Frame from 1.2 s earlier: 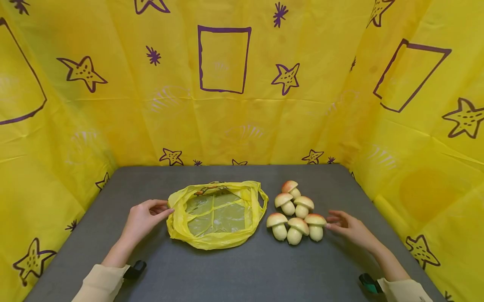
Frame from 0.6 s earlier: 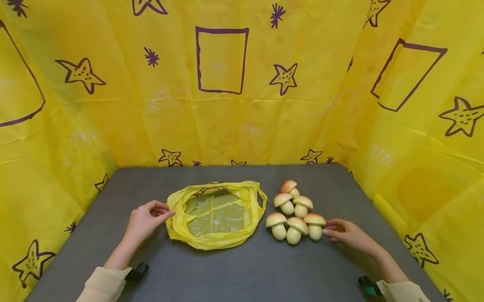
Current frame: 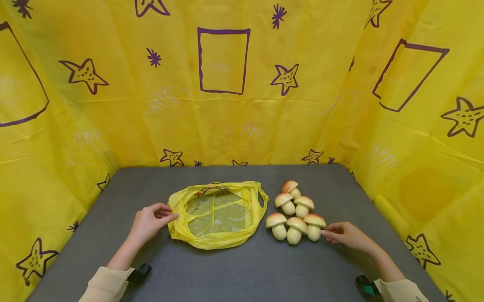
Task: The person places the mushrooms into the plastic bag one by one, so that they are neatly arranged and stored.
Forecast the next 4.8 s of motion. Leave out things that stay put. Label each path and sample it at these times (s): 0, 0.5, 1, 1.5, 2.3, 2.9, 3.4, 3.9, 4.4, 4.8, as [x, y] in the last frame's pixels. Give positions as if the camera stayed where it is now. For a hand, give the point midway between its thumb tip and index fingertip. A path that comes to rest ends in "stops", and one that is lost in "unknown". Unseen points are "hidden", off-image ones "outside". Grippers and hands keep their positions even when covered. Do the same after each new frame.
cream mushroom with orange cap: [315, 226] [315, 224] [313, 222] [312, 222] [313, 221] [318, 217] [317, 211] [312, 206] [306, 202] [301, 201]
right hand: [322, 236] [320, 231] [316, 230] [314, 229] [315, 228] [320, 225] [320, 218] [315, 213] [309, 208] [304, 206]

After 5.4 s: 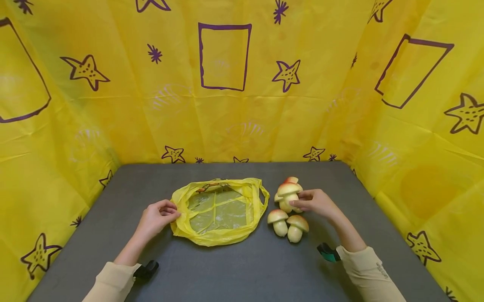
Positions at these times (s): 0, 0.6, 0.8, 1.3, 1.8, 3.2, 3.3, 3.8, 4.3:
cream mushroom with orange cap: [288, 195] [277, 192] [271, 190] [259, 189] [247, 188] [222, 184] [219, 184] [212, 189] [208, 195]
right hand: [293, 199] [278, 198] [272, 198] [260, 195] [248, 195] [221, 190] [220, 190] [211, 195] [206, 202]

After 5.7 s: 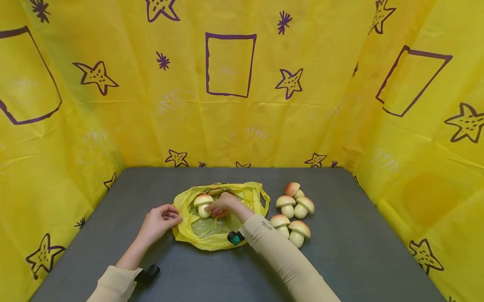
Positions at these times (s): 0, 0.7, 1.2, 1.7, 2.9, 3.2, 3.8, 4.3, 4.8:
right hand: [205, 211] [201, 212] [205, 211] [210, 205] [255, 186] [266, 184] [285, 179] [296, 178] [303, 179]

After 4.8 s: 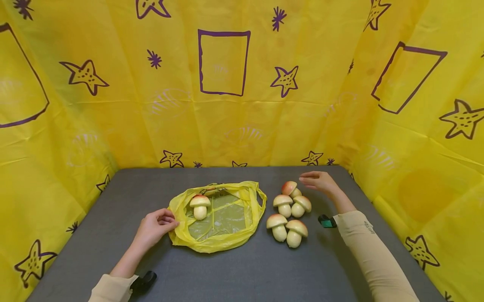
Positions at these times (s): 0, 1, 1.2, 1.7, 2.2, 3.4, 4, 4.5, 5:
cream mushroom with orange cap: [290, 190] [290, 190] [291, 190] [292, 190] [291, 189] [297, 188] [301, 186] [302, 183] [297, 183]
right hand: [300, 178] [298, 188] [297, 189] [294, 190] [294, 191] [298, 190] [302, 188] [303, 185] [299, 184]

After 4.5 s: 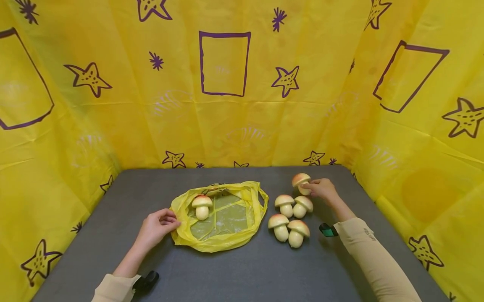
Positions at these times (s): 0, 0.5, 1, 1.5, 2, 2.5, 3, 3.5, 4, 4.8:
cream mushroom with orange cap: [302, 183] [298, 183] [290, 183] [282, 182] [272, 180] [262, 183] [251, 186] [239, 190] [230, 197] [224, 203]
right hand: [304, 185] [300, 184] [293, 185] [285, 184] [275, 183] [264, 185] [252, 189] [240, 193] [229, 201] [223, 209]

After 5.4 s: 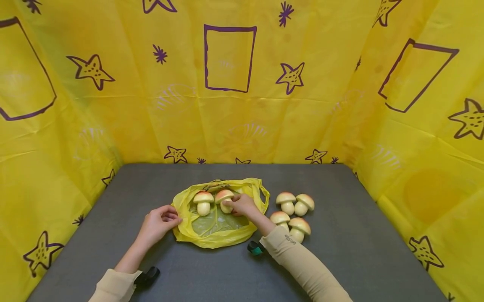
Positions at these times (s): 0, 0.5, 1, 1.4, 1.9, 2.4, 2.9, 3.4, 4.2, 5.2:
right hand: [223, 206] [223, 206] [223, 210] [224, 210] [227, 208] [238, 206] [256, 200] [277, 195] [306, 198] [309, 211]

